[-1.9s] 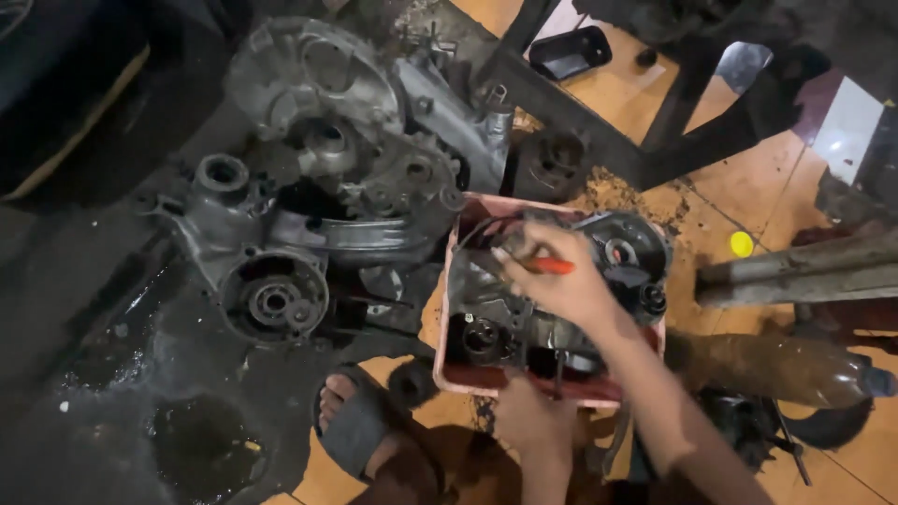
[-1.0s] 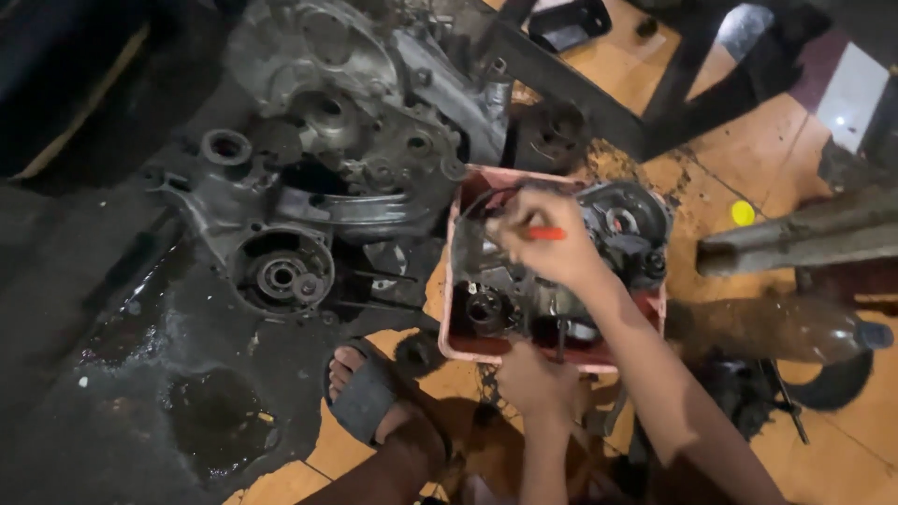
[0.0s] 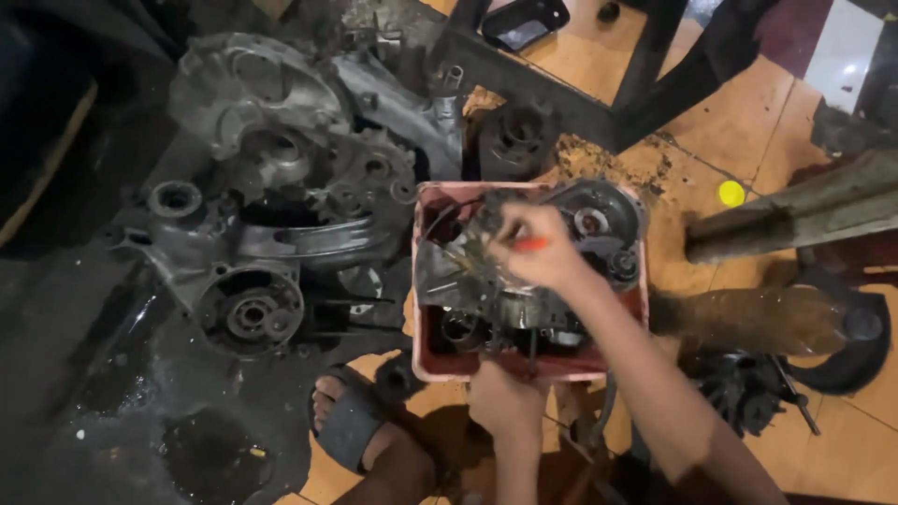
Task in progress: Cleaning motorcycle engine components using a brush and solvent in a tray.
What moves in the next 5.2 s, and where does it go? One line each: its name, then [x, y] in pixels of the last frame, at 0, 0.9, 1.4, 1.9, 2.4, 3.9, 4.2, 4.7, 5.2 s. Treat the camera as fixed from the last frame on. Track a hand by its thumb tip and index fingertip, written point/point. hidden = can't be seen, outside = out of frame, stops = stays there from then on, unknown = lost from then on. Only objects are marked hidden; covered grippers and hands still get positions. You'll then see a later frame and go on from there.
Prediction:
orange-handled cleaning brush: [501, 251] [546, 175] [584, 166] [558, 159] [542, 168] [540, 160] [551, 154] [530, 164] [599, 167]
left hand: [542, 368]/[501, 364] [530, 382]/[497, 378] [534, 383]/[500, 380] [532, 385]/[501, 381] stops
right hand: [493, 229]/[512, 244] [530, 175]/[538, 182] [572, 152]/[581, 162] [538, 145]/[560, 162] [512, 169]/[540, 179] [519, 174]/[552, 178] [521, 158]/[558, 165] [503, 166]/[532, 176] [564, 176]/[583, 180]

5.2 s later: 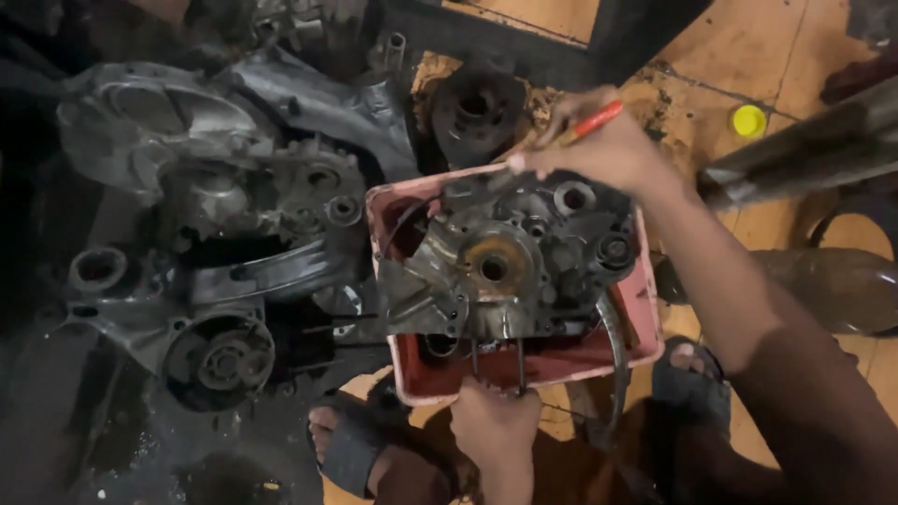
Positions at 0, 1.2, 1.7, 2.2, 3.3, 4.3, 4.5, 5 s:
orange-handled cleaning brush: [557, 143] [640, 138] [659, 132] [696, 169] [688, 136] [629, 125] [675, 154] [660, 171]
right hand: [517, 163]/[541, 162] [623, 136]/[624, 136] [647, 134]/[664, 135] [684, 152]/[706, 156] [672, 157]/[670, 159] [607, 121]/[632, 121] [648, 146]/[672, 149] [656, 162]/[649, 164]

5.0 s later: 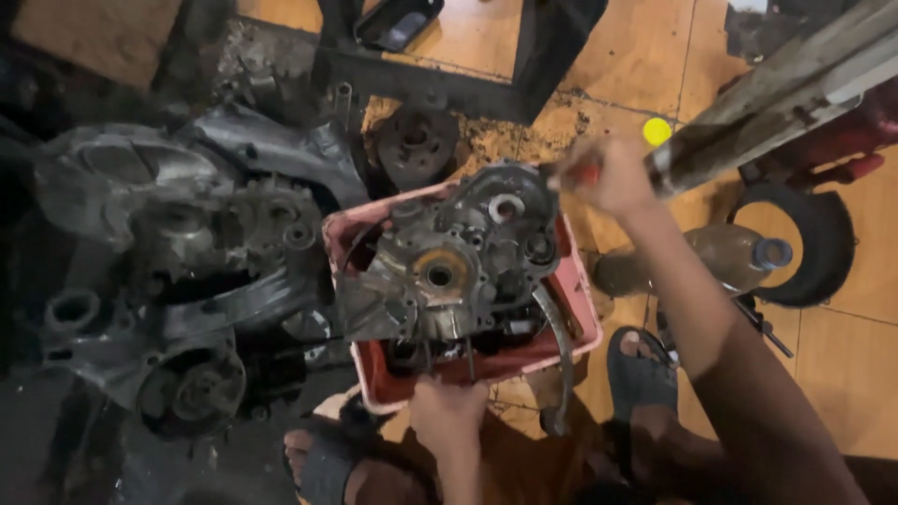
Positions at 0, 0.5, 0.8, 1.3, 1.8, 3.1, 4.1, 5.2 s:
orange-handled cleaning brush: [568, 177] [589, 178] [590, 205] [613, 234] [617, 259] [557, 299] [572, 256] [555, 230]
right hand: [564, 170]/[558, 172] [581, 187]/[581, 182] [580, 199]/[580, 205] [595, 233]/[593, 227] [612, 251]/[614, 259] [539, 305]/[558, 310] [544, 256]/[565, 258] [545, 241]/[564, 233]

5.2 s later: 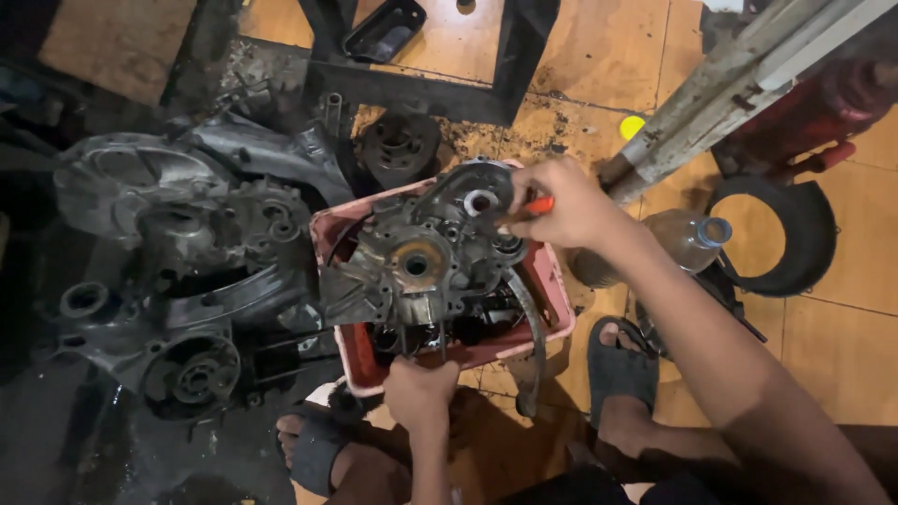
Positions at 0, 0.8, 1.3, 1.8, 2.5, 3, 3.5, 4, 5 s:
orange-handled cleaning brush: [514, 217] [560, 194] [571, 198] [568, 224] [527, 271] [527, 273] [560, 272] [538, 310] [515, 326]
right hand: [506, 229]/[521, 220] [530, 209]/[545, 208] [541, 213]/[567, 214] [551, 231]/[573, 231] [509, 279]/[532, 278] [510, 277]/[528, 280] [548, 279]/[553, 282] [519, 314]/[536, 304] [503, 325]/[526, 326]

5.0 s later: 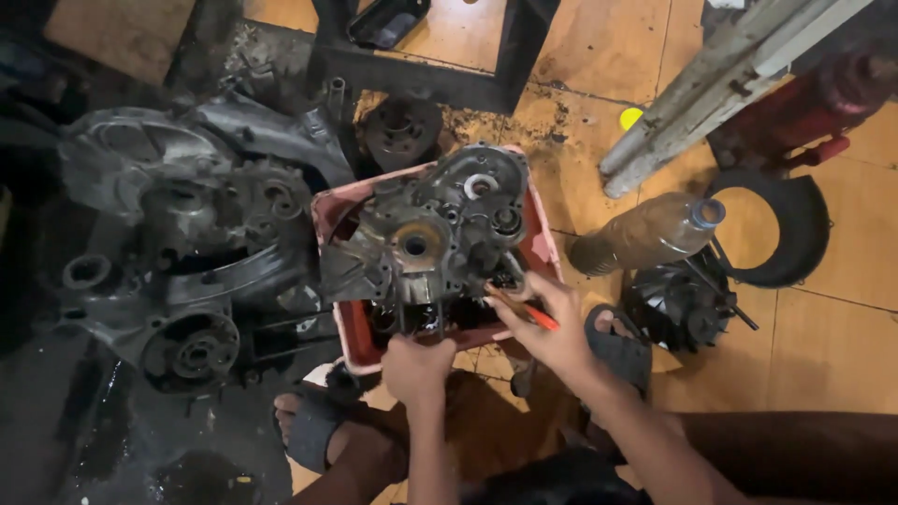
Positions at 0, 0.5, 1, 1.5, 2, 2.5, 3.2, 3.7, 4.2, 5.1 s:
orange-handled cleaning brush: [514, 304] [519, 321] [517, 326] [524, 336] [563, 302] [525, 325] [512, 316] [526, 312] [546, 290] [543, 272]
right hand: [502, 303]/[524, 305] [502, 318]/[525, 322] [502, 323]/[522, 323] [506, 324]/[522, 328] [541, 288]/[562, 305] [503, 317]/[525, 325] [500, 316]/[521, 318] [519, 314]/[524, 304] [543, 292]/[546, 286] [531, 274]/[547, 269]

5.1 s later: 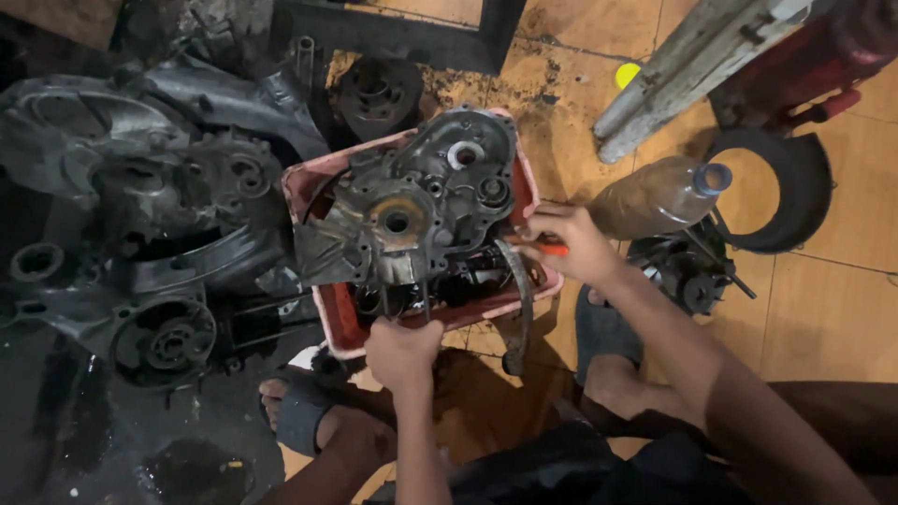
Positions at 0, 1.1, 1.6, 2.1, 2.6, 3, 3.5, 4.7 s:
orange-handled cleaning brush: [530, 247] [539, 337] [542, 360] [542, 401] [557, 316] [539, 276] [524, 248] [512, 262]
right hand: [518, 249]/[534, 243] [524, 358]/[537, 344] [523, 377]/[540, 363] [527, 406]/[540, 394] [549, 335]/[552, 318] [537, 283]/[540, 274] [520, 272]/[529, 259] [512, 270]/[510, 267]

